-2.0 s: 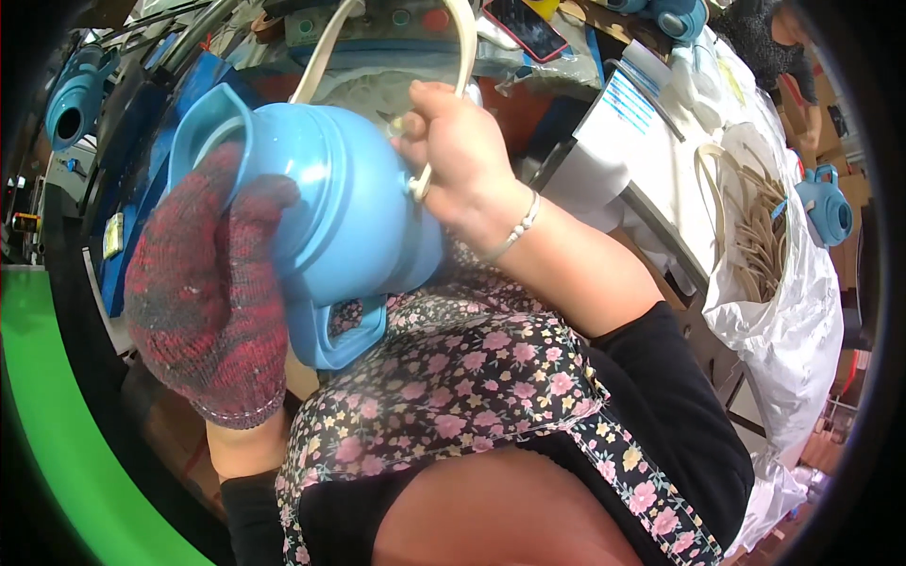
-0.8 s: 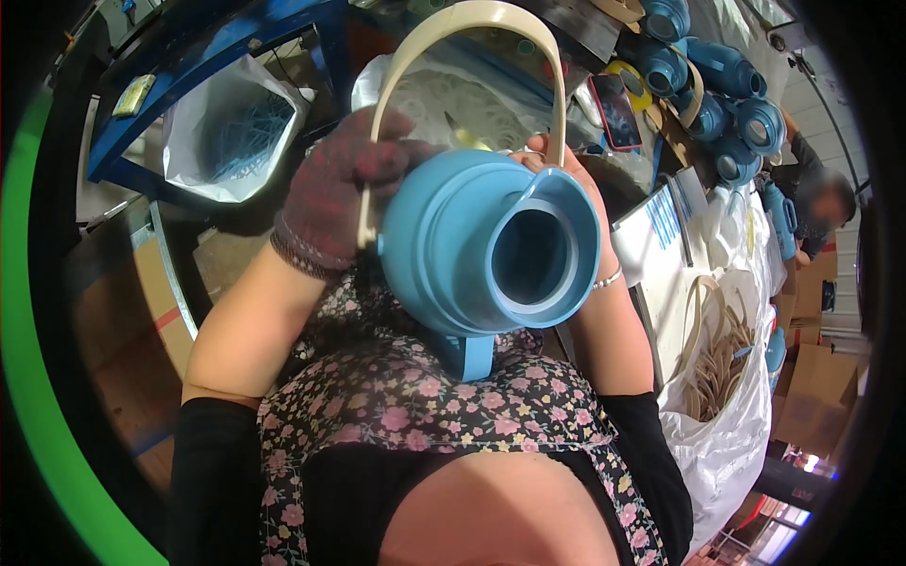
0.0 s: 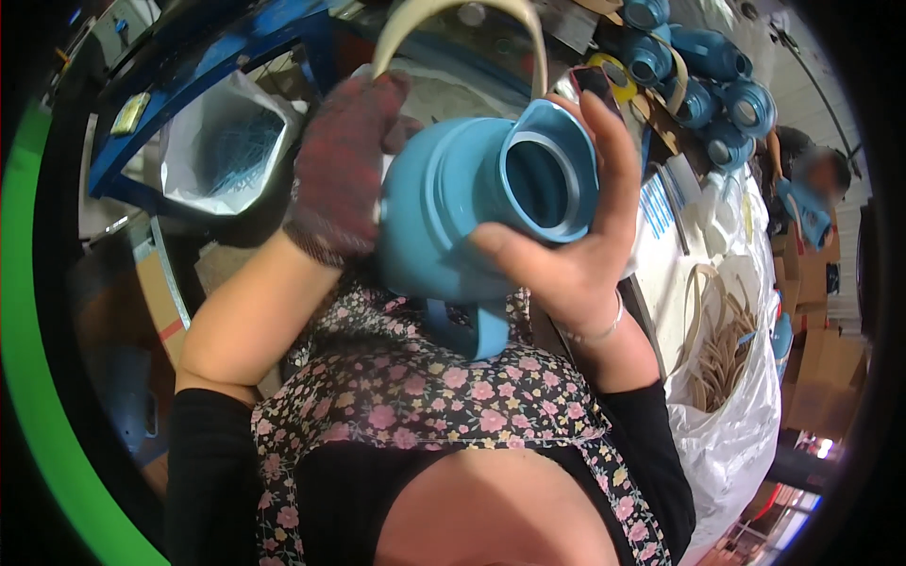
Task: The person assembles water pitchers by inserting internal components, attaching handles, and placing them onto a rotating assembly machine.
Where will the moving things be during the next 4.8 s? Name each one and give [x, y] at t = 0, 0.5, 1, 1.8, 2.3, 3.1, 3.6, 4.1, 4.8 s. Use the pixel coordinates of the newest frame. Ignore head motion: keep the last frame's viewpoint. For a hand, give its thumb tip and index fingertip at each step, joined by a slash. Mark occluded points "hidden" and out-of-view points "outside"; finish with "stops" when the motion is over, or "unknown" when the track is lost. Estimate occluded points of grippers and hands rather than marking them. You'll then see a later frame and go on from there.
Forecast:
blue plastic pitcher: [478, 209] [704, 289] [796, 273] [800, 344] stops
beige curved handle: [460, 4] [560, 269] [813, 282] hidden hidden hidden hidden hidden hidden
blue plastic pitcher: hidden hidden hidden [225, 299] [225, 289] [286, 214] [484, 118] [554, 157] [563, 179]
blue and white barcode sticker: hidden hidden hidden hidden hidden hidden hidden [712, 247] [591, 185]
left hand: [408, 122]/[403, 92] [367, 174]/[401, 171] [493, 147]/[465, 110] [287, 305]/[276, 300] [271, 305]/[262, 307] [233, 289]/[225, 278] [415, 188]/[406, 134] [528, 297]/[513, 247] [543, 291]/[534, 251]
right hand: [481, 258]/[596, 91] [680, 340]/[761, 214] [776, 347]/[770, 330] outside/[489, 560] [327, 557]/[305, 537] [523, 307]/[515, 300] [702, 284]/[702, 278] [706, 250]/[710, 245] [599, 191]/[628, 164]

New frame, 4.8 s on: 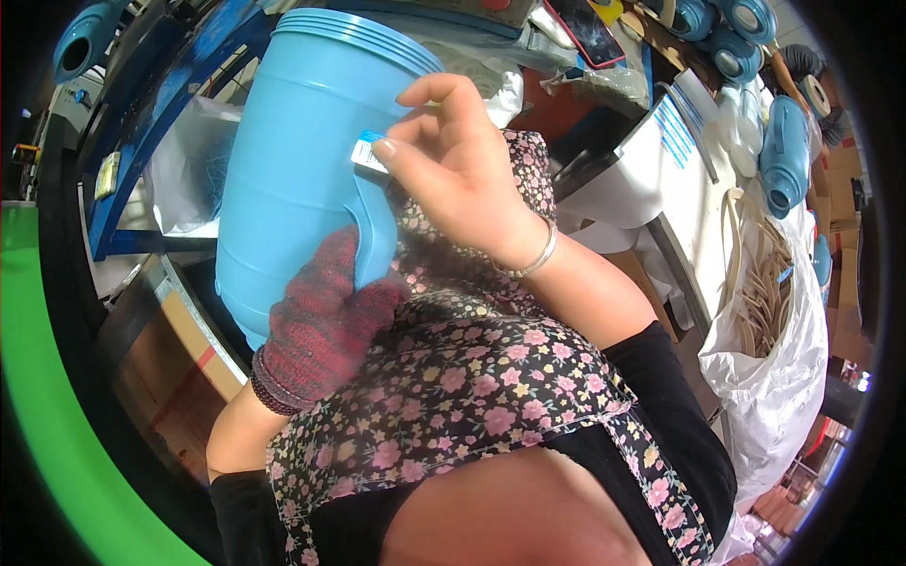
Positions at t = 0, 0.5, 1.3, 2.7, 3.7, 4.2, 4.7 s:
blue plastic pitcher: [311, 177] [283, 166] [132, 289] [221, 162] [108, 232] [682, 354] [671, 364]
yellow-handled knife: [464, 108] [464, 108] [448, 99] [351, 182] [475, 117] stops
blue and white barcode sticker: [371, 153] [321, 146] hidden hidden hidden hidden hidden
translucent white gasket ring: hidden hidden hidden hidden [464, 54] [706, 132] [627, 345]
left hand: [391, 288]/[375, 248] [355, 292]/[346, 251] [114, 404]/[72, 393] [189, 267]/[166, 232] [65, 419]/[43, 346] [571, 450]/[635, 191] [573, 398]/[650, 316]
right hand: [385, 151]/[402, 101] [418, 176]/[445, 139] [463, 109]/[459, 97] [413, 179]/[357, 179] [471, 63]/[473, 65] [720, 184]/[705, 72] [674, 367]/[695, 354]

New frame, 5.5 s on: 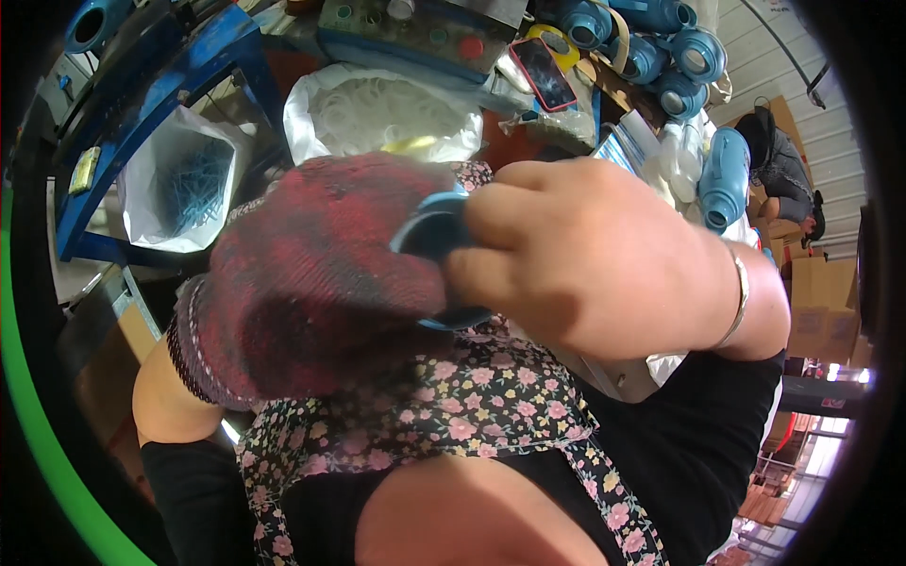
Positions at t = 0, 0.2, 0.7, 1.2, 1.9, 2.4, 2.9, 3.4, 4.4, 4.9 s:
blue plastic pitcher: [436, 255] [449, 282] [423, 221] [311, 4] hidden hidden hidden hidden hidden hidden
blue plastic pitcher: [96, 20] [96, 20] [96, 20] hidden [110, 314] [75, 247] [461, 23] outside outside outside
beige curved handle: hidden hidden hidden hidden hidden hidden hidden hidden [646, 197] [660, 167]
left hand: [445, 296]/[484, 217] [461, 292]/[510, 217] [340, 152]/[398, 42] [93, 89]/[83, 73] [78, 402]/[68, 395] [72, 292]/[56, 268] [220, 229]/[213, 196] [278, 217]/[276, 198] [288, 195]/[288, 168] [360, 40]/outside
right hand: [516, 291]/[498, 275] [540, 321]/[531, 301] [556, 214]/[591, 162] [456, 45]/[426, 49] unknown

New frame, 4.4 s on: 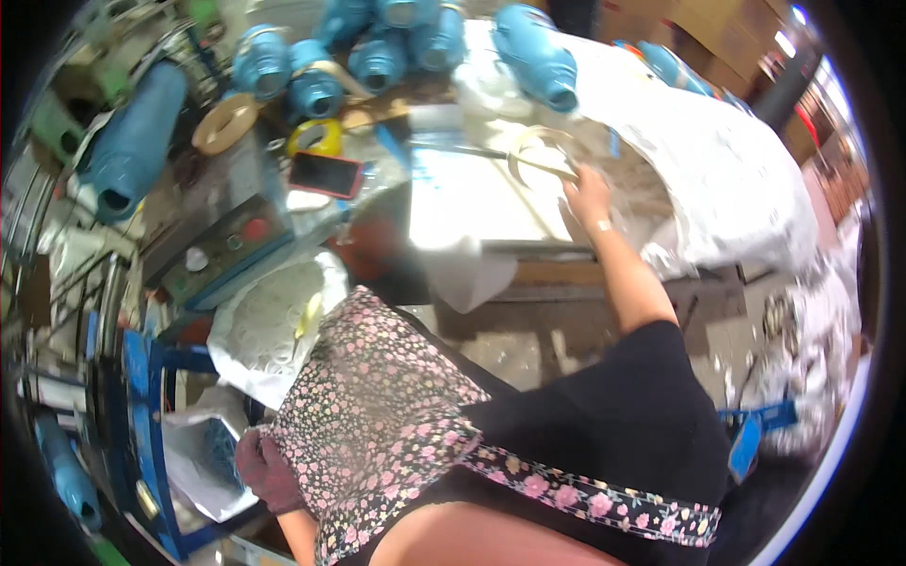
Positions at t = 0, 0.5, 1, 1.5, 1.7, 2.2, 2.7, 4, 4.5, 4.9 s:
blue plastic pitcher: [137, 137] [137, 137] [132, 132] [133, 132] [130, 134] [122, 149] [254, 560] [314, 451] [323, 460] [292, 459]
beige curved handle: [531, 141] [492, 131] [382, 223] [384, 231] [385, 233] [379, 238] [278, 154] [155, 342] [150, 374] [132, 387]
left hand: [270, 440]/[254, 423] [189, 345]/[167, 310] [141, 251]/[131, 205] [128, 243]/[127, 207] [125, 235]/[128, 199] [127, 235]/[126, 203] [252, 542]/[188, 526] [246, 500]/[215, 476] [232, 470]/[218, 439] [190, 463]/[195, 446]
right hand: [580, 176]/[584, 168] [475, 225]/[477, 256] [406, 309]/[409, 330] [411, 308]/[405, 323] [410, 310]/[400, 323] [408, 317]/[400, 331] [358, 234]/[355, 270] [253, 381]/[249, 371] [262, 376]/[260, 371] [276, 482]/[207, 390]

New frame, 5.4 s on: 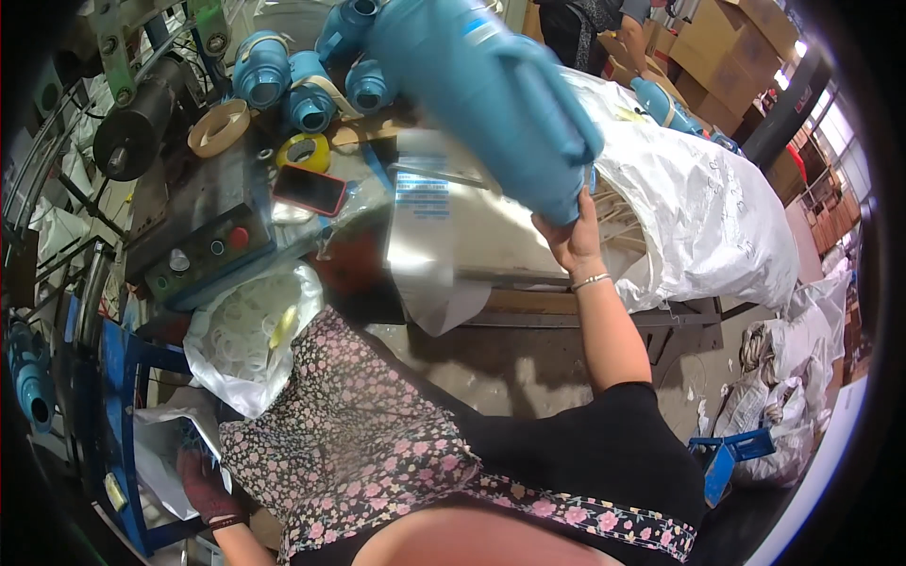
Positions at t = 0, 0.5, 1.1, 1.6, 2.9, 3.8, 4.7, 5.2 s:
blue plastic pitcher: [495, 99] [507, 104] [520, 111] stops
blue plastic pitcher: hidden hidden outside [227, 560] [212, 408] [170, 437] [220, 495] [184, 439]
yellow-handled knife: [283, 328] [283, 328] [283, 328] [283, 328] [283, 328] [283, 328] [202, 393] [233, 390]
left hand: [187, 454]/[181, 444] [236, 535]/[225, 527] outside [198, 518]/[187, 516] [286, 467]/[264, 441] [156, 544]/[146, 528] [187, 521]/[168, 494] [196, 491]/[166, 465]
right hand: [580, 185]/[558, 177] [404, 147]/[396, 146] [410, 281]/[416, 279] [377, 317]/[375, 309] [246, 370]/[249, 369] [208, 395]/[191, 386] [229, 374]/[207, 373] [253, 382]/[239, 366]

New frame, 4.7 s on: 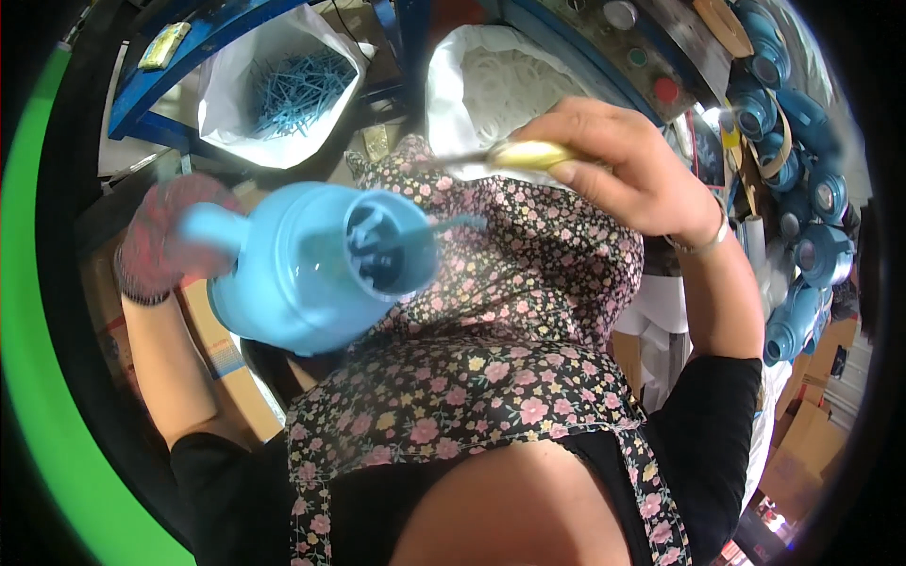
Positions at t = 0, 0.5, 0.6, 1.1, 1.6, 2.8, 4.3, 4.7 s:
blue plastic pitcher: [314, 266] [346, 168] [348, 155] [333, 132] [259, 67] [581, 260] [628, 301] [631, 314]
yellow-handled knife: [512, 156] [508, 178] [502, 233] [510, 169] [572, 136] [567, 152] stops
translucent white gasket ring: hidden hidden hidden hidden hidden [595, 140] [624, 305] hidden
left hand: [227, 271]/[230, 217] [287, 243]/[282, 183] [308, 247]/[317, 205] [261, 207]/[260, 167] [190, 153]/[165, 122] [510, 333]/[581, 194] [585, 328]/[633, 305] [588, 366]/[628, 348]
right hand: [555, 171]/[524, 138] [541, 196]/[525, 159] [528, 245]/[508, 230] [571, 198]/[542, 160] [605, 169]/[589, 137] [599, 180]/[598, 144] [648, 339]/[657, 327] [632, 365]/[645, 348]

